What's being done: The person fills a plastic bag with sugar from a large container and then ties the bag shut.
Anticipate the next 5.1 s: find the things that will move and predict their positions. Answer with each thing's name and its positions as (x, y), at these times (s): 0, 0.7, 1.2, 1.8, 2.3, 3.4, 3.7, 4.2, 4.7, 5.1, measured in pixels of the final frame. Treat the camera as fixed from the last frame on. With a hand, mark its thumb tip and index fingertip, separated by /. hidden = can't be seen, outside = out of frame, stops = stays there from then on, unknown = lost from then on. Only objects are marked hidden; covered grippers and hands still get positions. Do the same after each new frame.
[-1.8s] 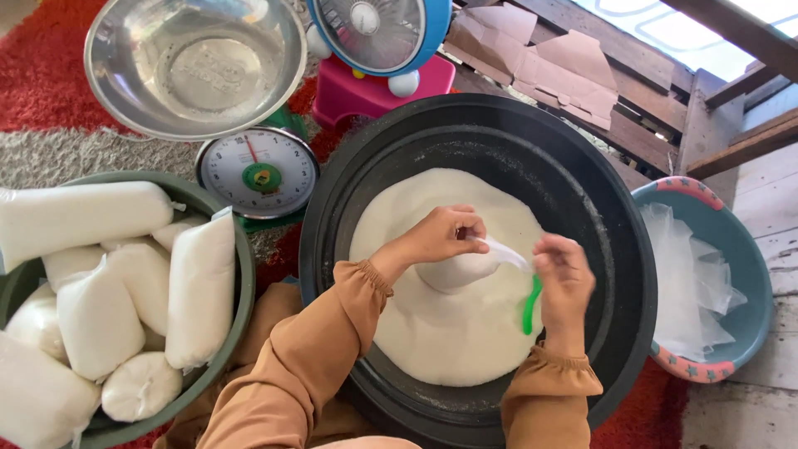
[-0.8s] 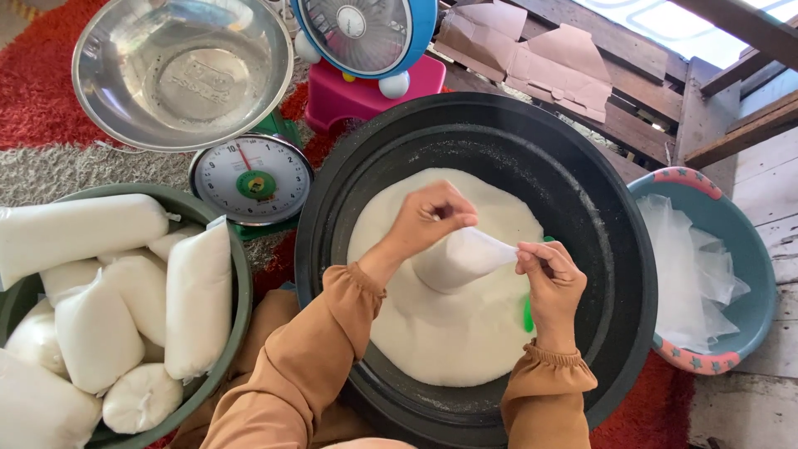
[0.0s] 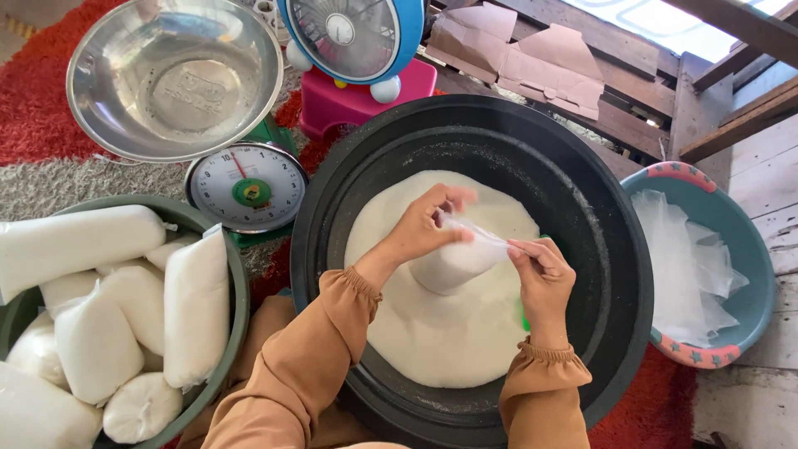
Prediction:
clear plastic bag of sugar: (455, 259) (458, 264) (458, 270) (459, 264) (456, 268) (458, 269) (460, 263) (469, 264) (452, 231) (453, 223)
left hand: (476, 238)/(466, 209) (483, 245)/(480, 238) (483, 272)/(487, 239) (486, 241)/(485, 240) (478, 250)/(475, 248) (481, 250)/(488, 247) (478, 239)/(485, 238) (482, 262)/(490, 256) (424, 184)/(444, 213) (413, 183)/(435, 210)
right hand: (504, 248)/(509, 242) (486, 258)/(506, 237) (506, 252)/(505, 252) (498, 253)/(500, 251) (506, 258)/(504, 254) (491, 279)/(514, 227) (498, 255)/(497, 255) (523, 263)/(506, 246) (501, 232)/(482, 235) (492, 243)/(470, 238)

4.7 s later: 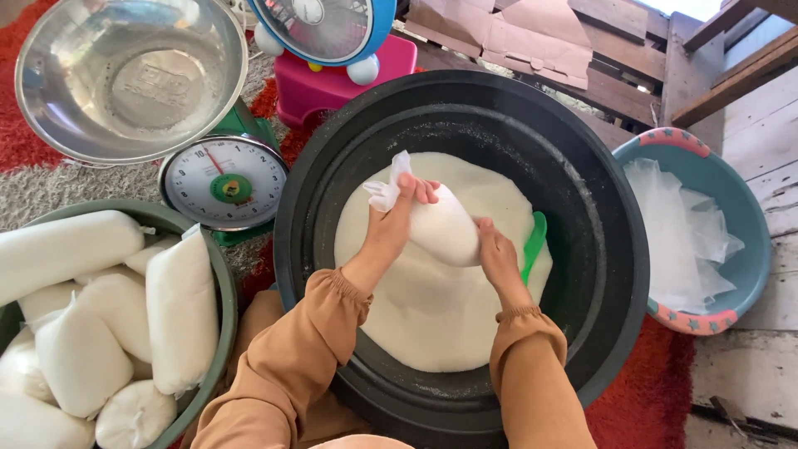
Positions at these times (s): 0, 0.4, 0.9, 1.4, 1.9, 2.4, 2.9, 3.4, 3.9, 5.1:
clear plastic bag of sugar: (436, 222) (434, 214) (451, 218) (524, 236) (527, 240) (517, 238) (515, 237) (524, 241) (533, 245) (542, 243)
left hand: (402, 176)/(425, 205) (389, 176)/(415, 202) (410, 187)/(432, 218) (459, 208)/(482, 223) (456, 235)/(464, 221) (440, 211)/(434, 210) (436, 198)/(439, 203) (468, 233)/(435, 242) (457, 214)/(455, 220) (445, 209)/(444, 214)
right hand: (488, 218)/(470, 223) (479, 230)/(457, 227) (510, 227)/(474, 228) (589, 246)/(545, 230) (600, 252)/(549, 245) (602, 248)/(549, 246) (599, 246)/(548, 246) (606, 251)/(558, 246) (617, 258)/(579, 246) (614, 262)/(605, 243)

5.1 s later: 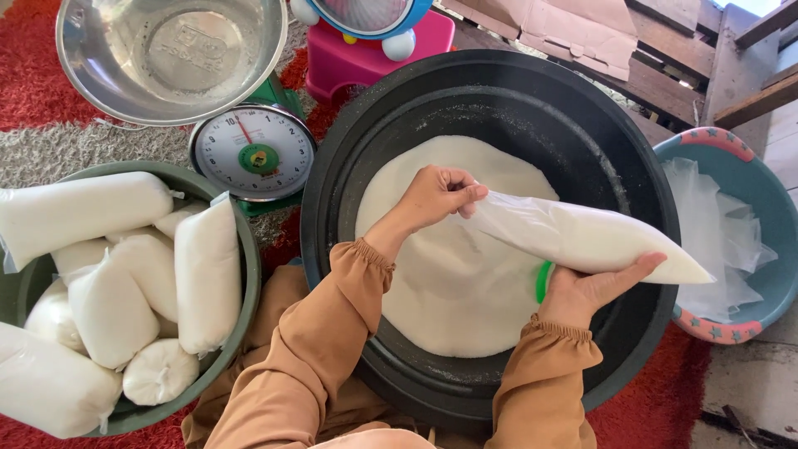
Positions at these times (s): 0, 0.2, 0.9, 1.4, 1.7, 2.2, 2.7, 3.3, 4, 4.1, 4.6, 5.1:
clear plastic bag of sugar: (581, 237) (581, 238) (585, 235) (575, 231) (587, 236) (591, 240) (596, 244) stops
left hand: (482, 194)/(481, 199) (482, 196)/(481, 201) (480, 189)/(478, 195) (472, 177)/(467, 187) (479, 186)/(474, 193) (481, 191)/(478, 197) (482, 195)/(476, 203) (483, 194)/(479, 201) stops
right hand: (658, 262)/(645, 242) (654, 264)/(643, 242) (653, 261)/(647, 241) (643, 242)/(639, 232) (653, 263)/(659, 249) (656, 267)/(660, 249) (664, 268)/(664, 252) (668, 268)/(673, 257) (672, 265)/(680, 255) (669, 263)/(676, 256) (669, 268)/(683, 265) (673, 273)/(683, 263)

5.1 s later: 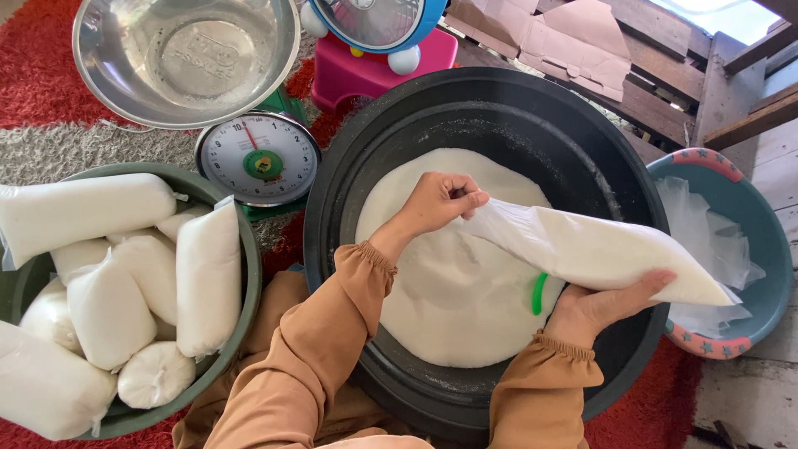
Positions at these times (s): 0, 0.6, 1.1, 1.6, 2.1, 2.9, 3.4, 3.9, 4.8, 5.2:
clear plastic bag of sugar: (596, 252) (596, 251) (595, 250) (593, 244) (580, 235) (588, 244) (592, 247) stops
left hand: (485, 200)/(481, 206) (484, 198)/(480, 203) (483, 194)/(481, 199) (479, 184)/(474, 191) (471, 171)/(466, 186) (478, 185)/(475, 193) (479, 189)/(475, 196) stops
right hand: (667, 283)/(675, 273) (667, 286)/(671, 274) (665, 284)/(672, 272) (659, 280)/(659, 246) (637, 263)/(653, 243) (654, 277)/(661, 248) (665, 284)/(670, 252) (667, 287)/(671, 257) (672, 292)/(676, 261) (675, 293)/(674, 260)

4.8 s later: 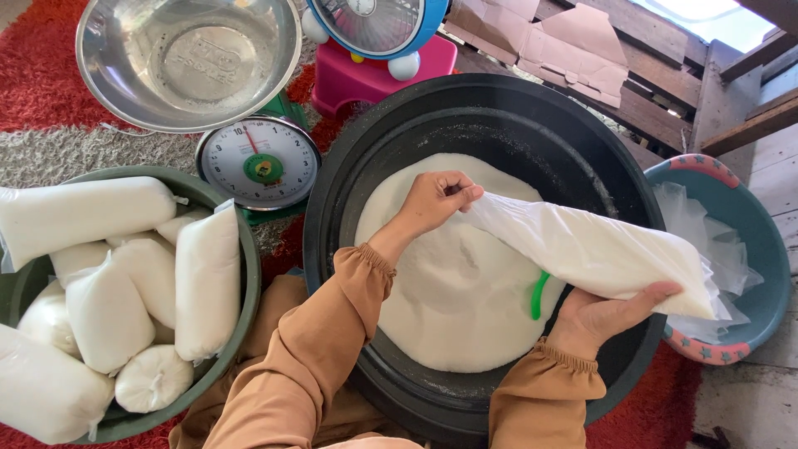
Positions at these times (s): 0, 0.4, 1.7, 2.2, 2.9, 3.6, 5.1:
right hand: (671, 294)/(675, 264) (674, 295)/(673, 262) (675, 303)/(679, 270) (678, 295)/(681, 269) (683, 301)/(674, 249) (679, 302)/(682, 272) (686, 307)/(699, 265)

